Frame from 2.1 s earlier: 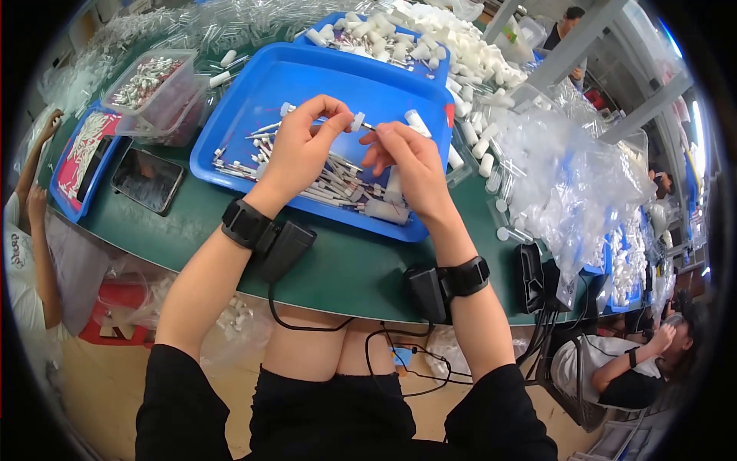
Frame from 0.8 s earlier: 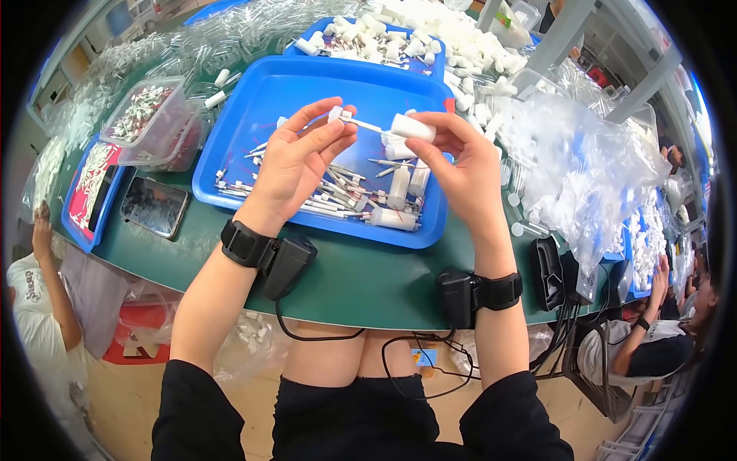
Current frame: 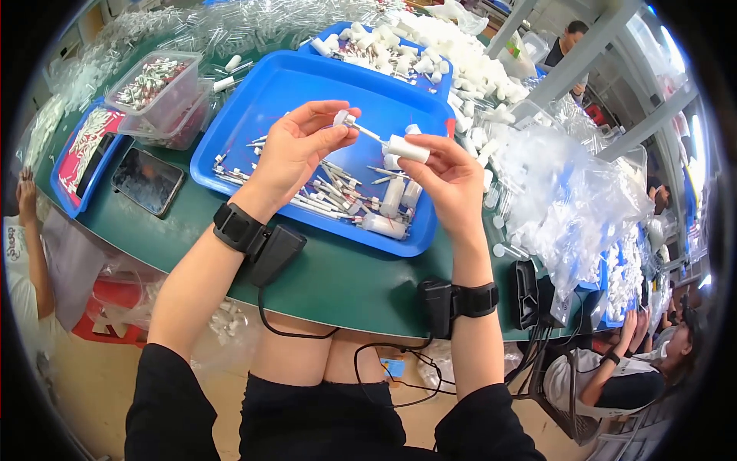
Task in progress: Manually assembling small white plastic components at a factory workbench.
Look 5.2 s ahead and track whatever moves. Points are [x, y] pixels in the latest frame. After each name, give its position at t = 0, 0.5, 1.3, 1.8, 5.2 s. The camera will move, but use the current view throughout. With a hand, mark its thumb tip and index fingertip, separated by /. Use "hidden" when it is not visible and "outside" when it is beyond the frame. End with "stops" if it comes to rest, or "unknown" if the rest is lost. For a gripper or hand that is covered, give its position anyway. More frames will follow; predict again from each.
white cylindrical plastic cap: [409, 149] [409, 151] [355, 148] [344, 146] [343, 148]
left hand: [341, 127]/[347, 104] [354, 145]/[356, 122] [322, 152]/[327, 135] [308, 143]/[316, 131] unknown
right hand: [407, 165]/[410, 140] [406, 161]/[407, 137] [380, 166]/[387, 148] [371, 174]/[380, 155] [345, 167]/[354, 156]

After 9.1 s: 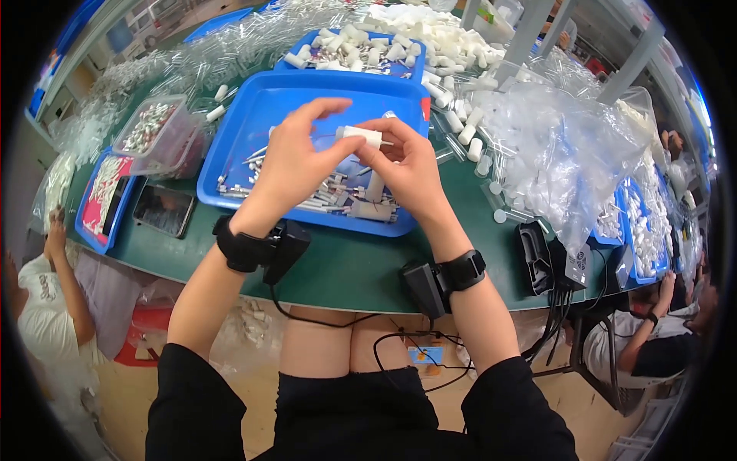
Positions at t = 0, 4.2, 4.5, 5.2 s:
white cylindrical plastic cap: [363, 138] [372, 143] [348, 134] [338, 139]
white applicator wand with collar: [343, 134] [360, 139] hidden hidden
right hand: [363, 148]/[363, 133] [368, 152]/[370, 140] [348, 143]/[352, 133] [575, 151]/[580, 147]

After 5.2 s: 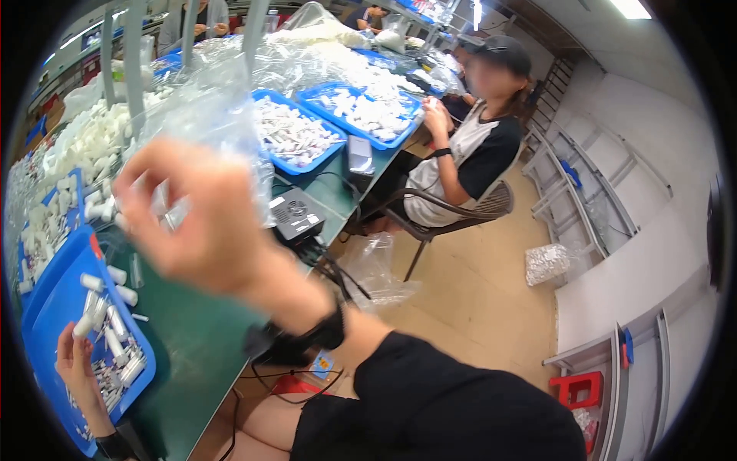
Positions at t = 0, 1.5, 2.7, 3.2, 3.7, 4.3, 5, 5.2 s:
white cylindrical plastic cap: [84, 325] [92, 319] [88, 354] [85, 356] [86, 359] [87, 351] [94, 337] [86, 338]
left hand: [75, 338]/[71, 323] [84, 338]/[79, 325] [81, 360]/[74, 350] [76, 363]/[70, 352] [77, 364]/[71, 353] [78, 357]/[73, 348] [87, 352]/[80, 339] [83, 348]/[77, 335]
right hand: [136, 197]/[143, 183] [544, 210]/[550, 191] [326, 148]/[324, 140] [333, 122]/[330, 127] [337, 122]/[329, 118] [318, 124]/[328, 113] [325, 332]/[301, 294] [236, 426]/[221, 387]

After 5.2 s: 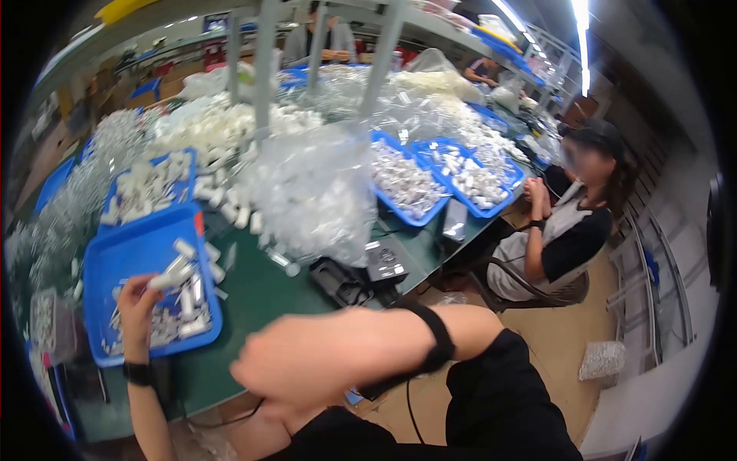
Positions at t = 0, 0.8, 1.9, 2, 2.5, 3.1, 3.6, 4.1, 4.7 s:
white cylindrical plastic cap: [162, 281] [167, 247] [163, 280] [165, 281] [154, 276] [160, 286] [162, 277] [159, 284] [159, 269]
left hand: [156, 287]/[155, 275] [150, 242]/[133, 205] [149, 284]/[149, 270] [151, 284]/[151, 270] [143, 280]/[146, 266] [145, 291]/[144, 274] [144, 290]/[144, 271] [140, 291]/[140, 269] [139, 280]/[139, 263]
right hand: [280, 402]/[282, 370] [169, 253]/[174, 249] [287, 203]/[301, 175] [368, 194]/[404, 186] [164, 271]/[180, 274] [161, 292]/[181, 295] [164, 283]/[173, 295] [160, 287]/[169, 292] [168, 269]/[173, 258]

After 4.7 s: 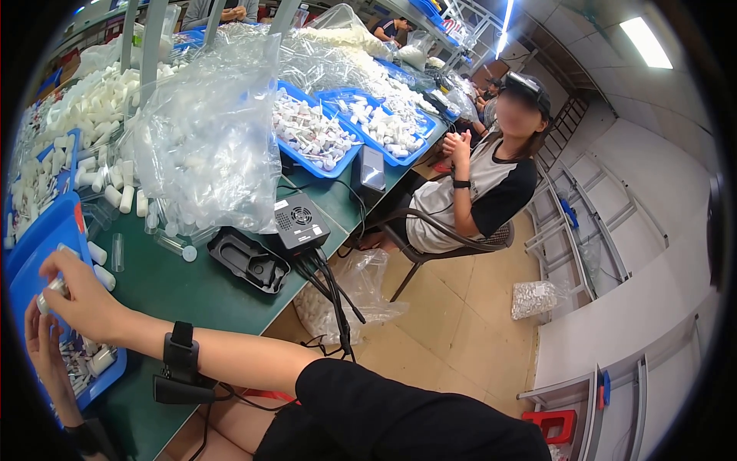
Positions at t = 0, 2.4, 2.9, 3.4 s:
right hand: [51, 297]/[54, 280] [56, 288]/[57, 283] stops

